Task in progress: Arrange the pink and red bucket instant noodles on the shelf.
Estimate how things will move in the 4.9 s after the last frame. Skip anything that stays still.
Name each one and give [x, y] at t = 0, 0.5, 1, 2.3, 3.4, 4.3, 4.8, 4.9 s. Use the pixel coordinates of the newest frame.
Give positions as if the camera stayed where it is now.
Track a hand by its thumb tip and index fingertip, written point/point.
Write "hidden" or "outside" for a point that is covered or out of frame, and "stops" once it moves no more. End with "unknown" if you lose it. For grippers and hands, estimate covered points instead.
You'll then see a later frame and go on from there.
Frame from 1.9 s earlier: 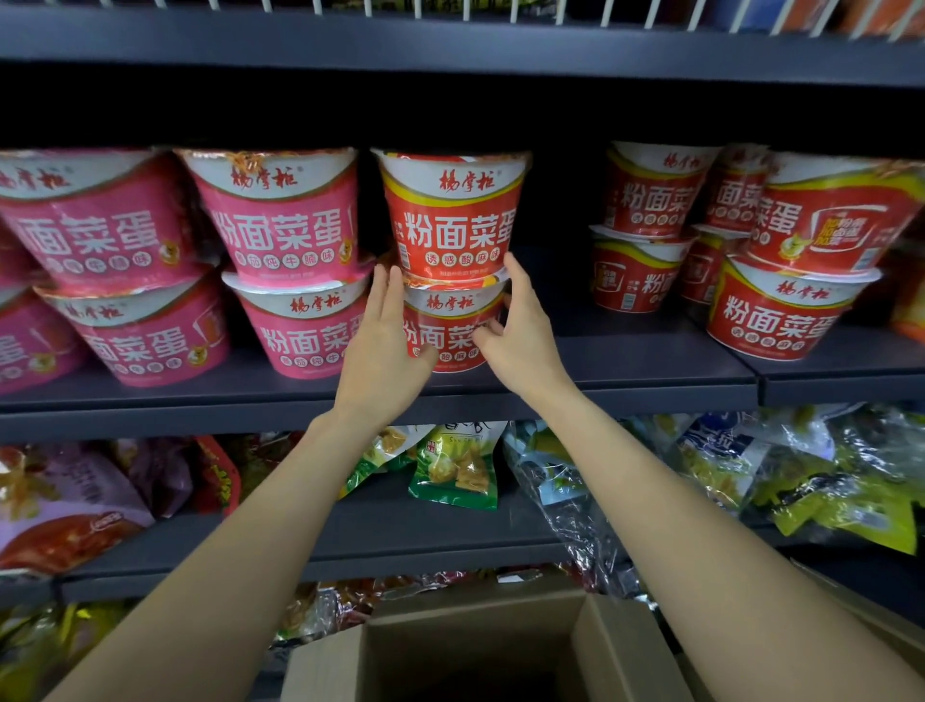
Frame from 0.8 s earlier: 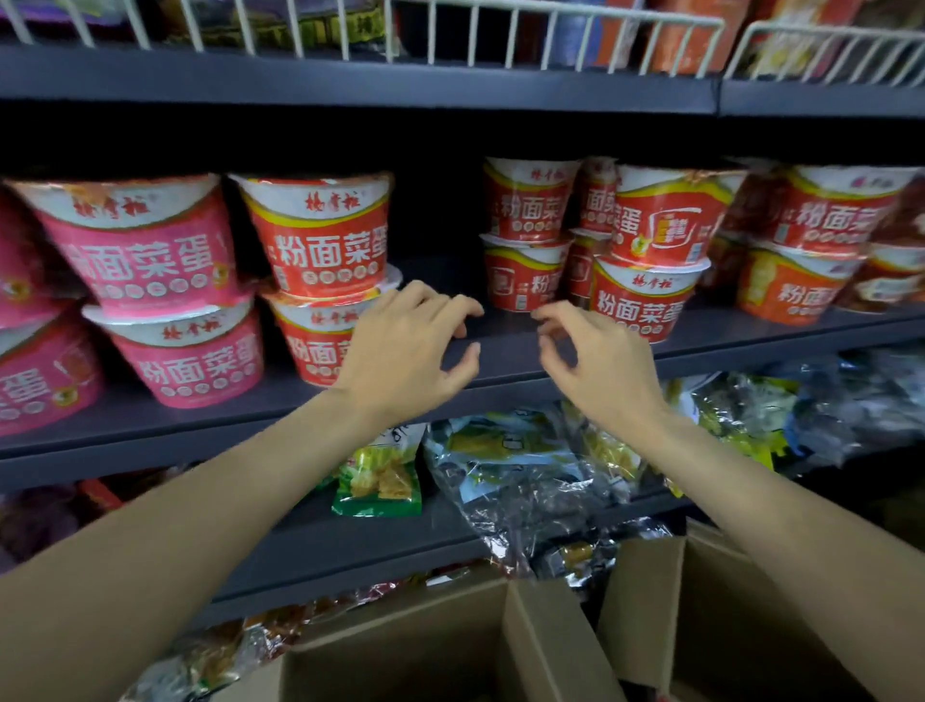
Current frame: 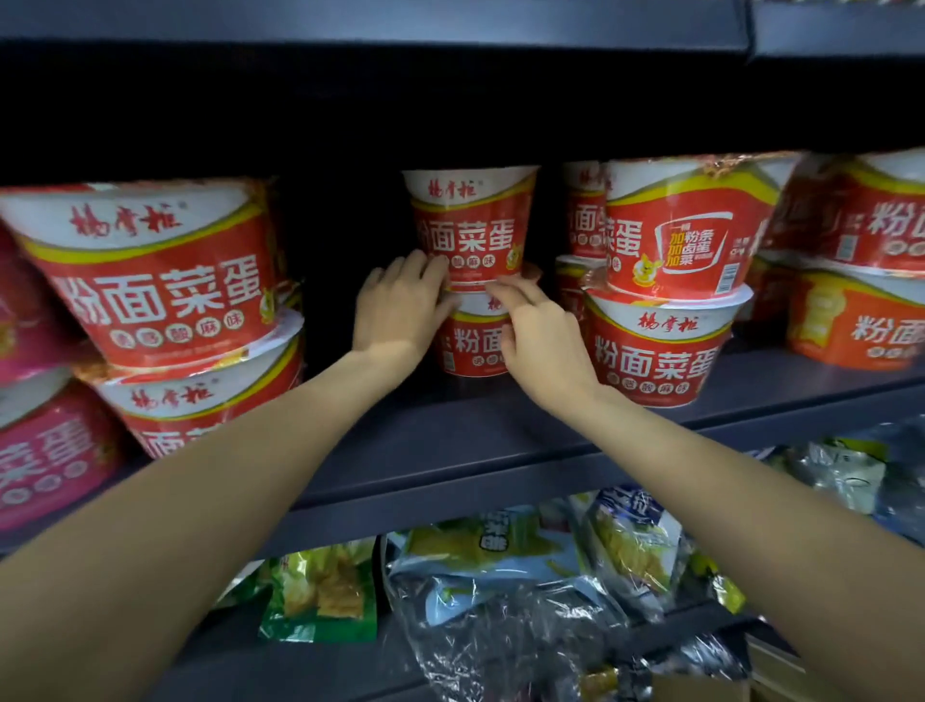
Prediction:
red instant noodle bucket: [471, 224] [402, 225] [360, 227] [374, 225] [354, 231] stops
red instant noodle bucket: [476, 333] [419, 334] [389, 328] [385, 331] [368, 323] [368, 323] hidden hidden
red instant noodle bucket: [689, 227] [689, 227] [689, 227] [689, 227] [689, 227] [540, 240] [381, 253] [380, 254]
red instant noodle bucket: [661, 347] [661, 347] [661, 347] [661, 347] [661, 347] [526, 387] [402, 390] [404, 391]
left hand: [454, 290]/[433, 268] [369, 326]/[373, 304] [366, 366]/[365, 297] [373, 368]/[384, 305] [423, 366]/[403, 322] [507, 356]/[475, 292] [365, 409]/[337, 311] [359, 401]/[329, 310]
right hand: [509, 326]/[492, 275] [446, 330]/[436, 278] [427, 304]/[408, 263] [349, 264]/[430, 202] [455, 337]/[460, 251] [555, 360]/[607, 272] [399, 371]/[452, 286] [402, 362]/[453, 284]

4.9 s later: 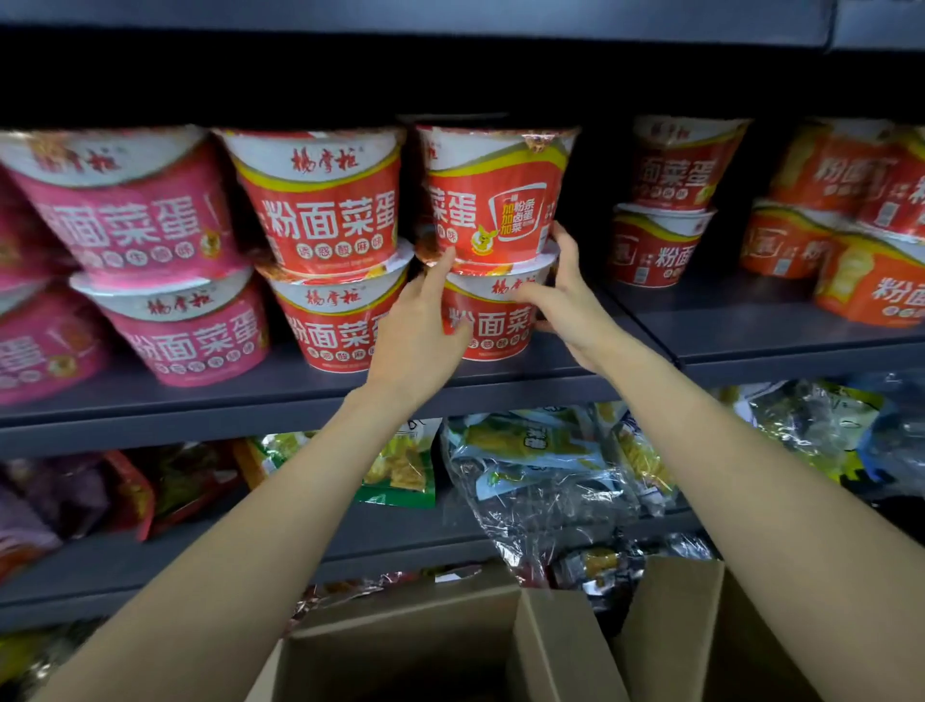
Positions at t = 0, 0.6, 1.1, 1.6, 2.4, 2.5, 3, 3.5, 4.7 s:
red instant noodle bucket: [493, 197] [511, 195] [523, 190] [492, 194] [501, 191] stops
red instant noodle bucket: [491, 310] [495, 311] [493, 311] [493, 313] [520, 309] stops
red instant noodle bucket: [684, 162] [684, 162] [684, 162] [684, 162] [685, 162] [686, 162] [660, 175] [644, 188] [672, 189]
red instant noodle bucket: [656, 246] [656, 246] [656, 246] [656, 246] [651, 246] [650, 247] [633, 273] [614, 297] [607, 303]
left hand: [466, 313]/[447, 240] [485, 283]/[443, 262] [486, 282]/[444, 260] [481, 285]/[449, 259] [520, 280]/[510, 259] [518, 278]/[508, 257] [519, 278]/[510, 261] [540, 298]/[553, 267] [656, 297]/[660, 203]
right hand: [498, 286]/[538, 225] [509, 231]/[591, 169] [479, 214]/[611, 140] [484, 231]/[562, 159] [625, 249]/[710, 193] [627, 249]/[708, 192] [616, 277]/[705, 208] [616, 309]/[697, 222] [725, 179]/[708, 175]

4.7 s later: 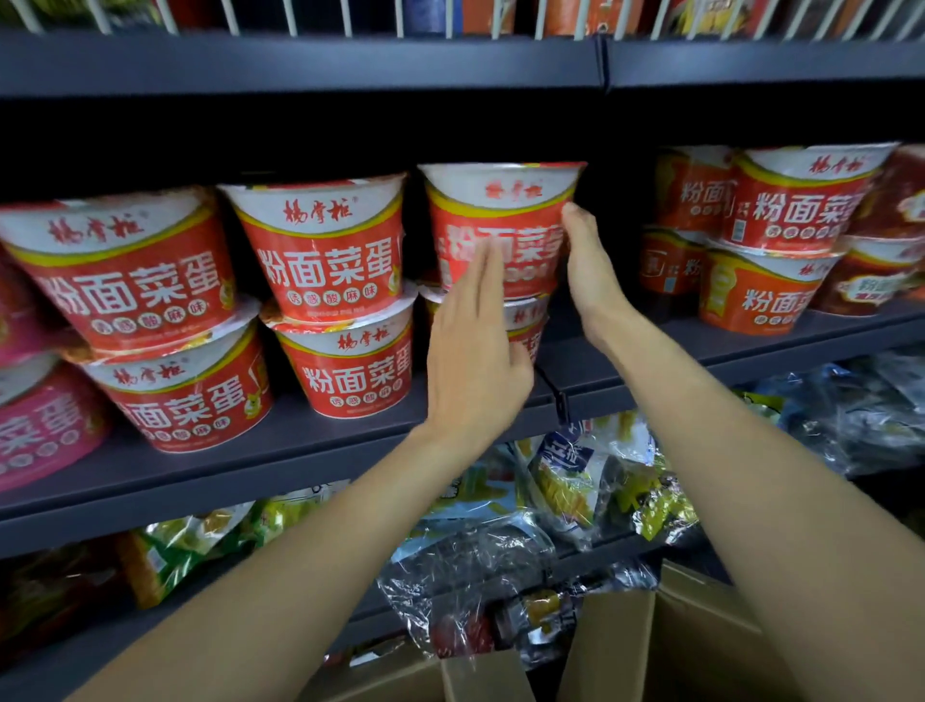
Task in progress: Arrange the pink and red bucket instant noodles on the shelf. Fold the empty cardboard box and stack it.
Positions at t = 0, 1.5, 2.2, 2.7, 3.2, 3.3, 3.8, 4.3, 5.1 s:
red instant noodle bucket: [500, 227] [457, 238] stops
pink-printed cardboard box: [426, 680] [426, 680] [426, 680] outside outside outside outside hidden hidden
left hand: [507, 336]/[490, 242] [443, 424]/[455, 378] outside outside outside unknown
right hand: [561, 213]/[554, 208] [522, 387]/[512, 342] outside outside outside outside outside unknown

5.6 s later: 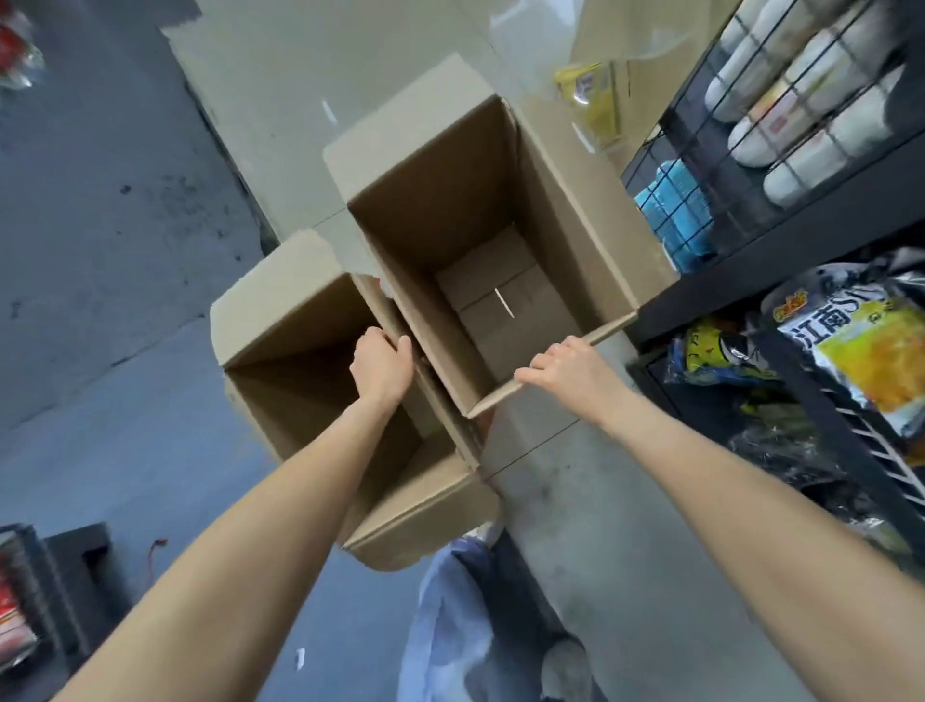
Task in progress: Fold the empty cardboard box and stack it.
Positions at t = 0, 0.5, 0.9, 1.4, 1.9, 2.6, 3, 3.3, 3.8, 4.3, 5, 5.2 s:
pink-printed cardboard box: [491, 253] [534, 243] stops
orange-printed cardboard box: [354, 405] [384, 321] [380, 310] stops
left hand: [402, 334]/[391, 344] [464, 260]/[438, 252] [534, 336]/[525, 311] outside outside unknown
right hand: [560, 382]/[546, 394] [600, 342]/[568, 308] [636, 397]/[624, 346] outside outside unknown

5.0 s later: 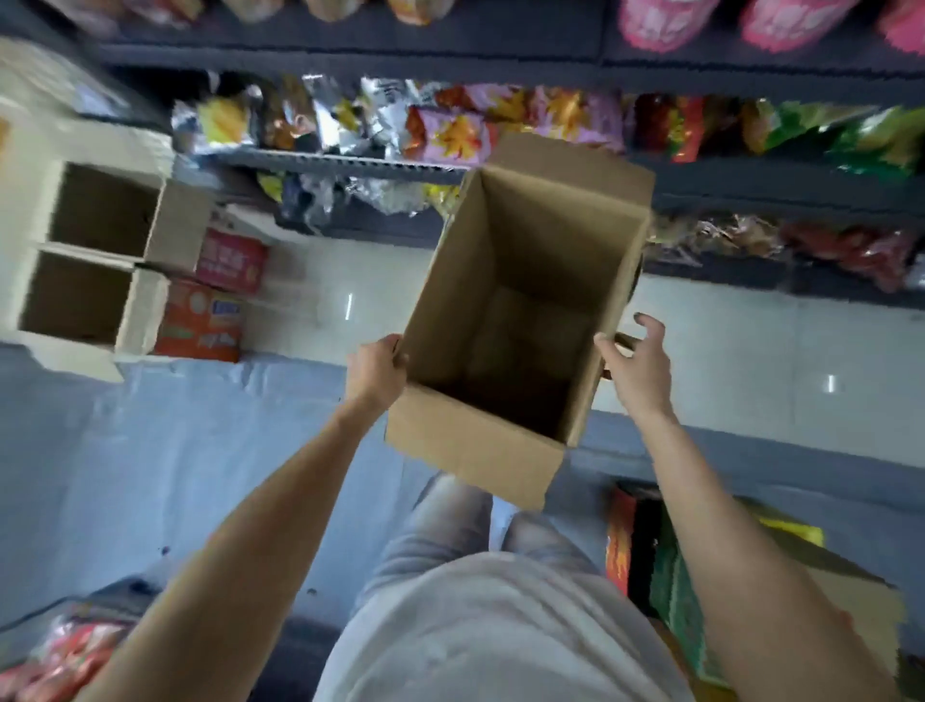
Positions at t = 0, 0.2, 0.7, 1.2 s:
red-printed cardboard box: [520, 311] [388, 303] [232, 278] [222, 268]
left hand: [394, 355]/[396, 359] [271, 389]/[269, 402] [157, 335]/[122, 327] [155, 316]/[133, 309]
right hand: [597, 336]/[629, 320] [434, 318]/[469, 287] [258, 283]/[272, 266] [238, 285]/[252, 268]

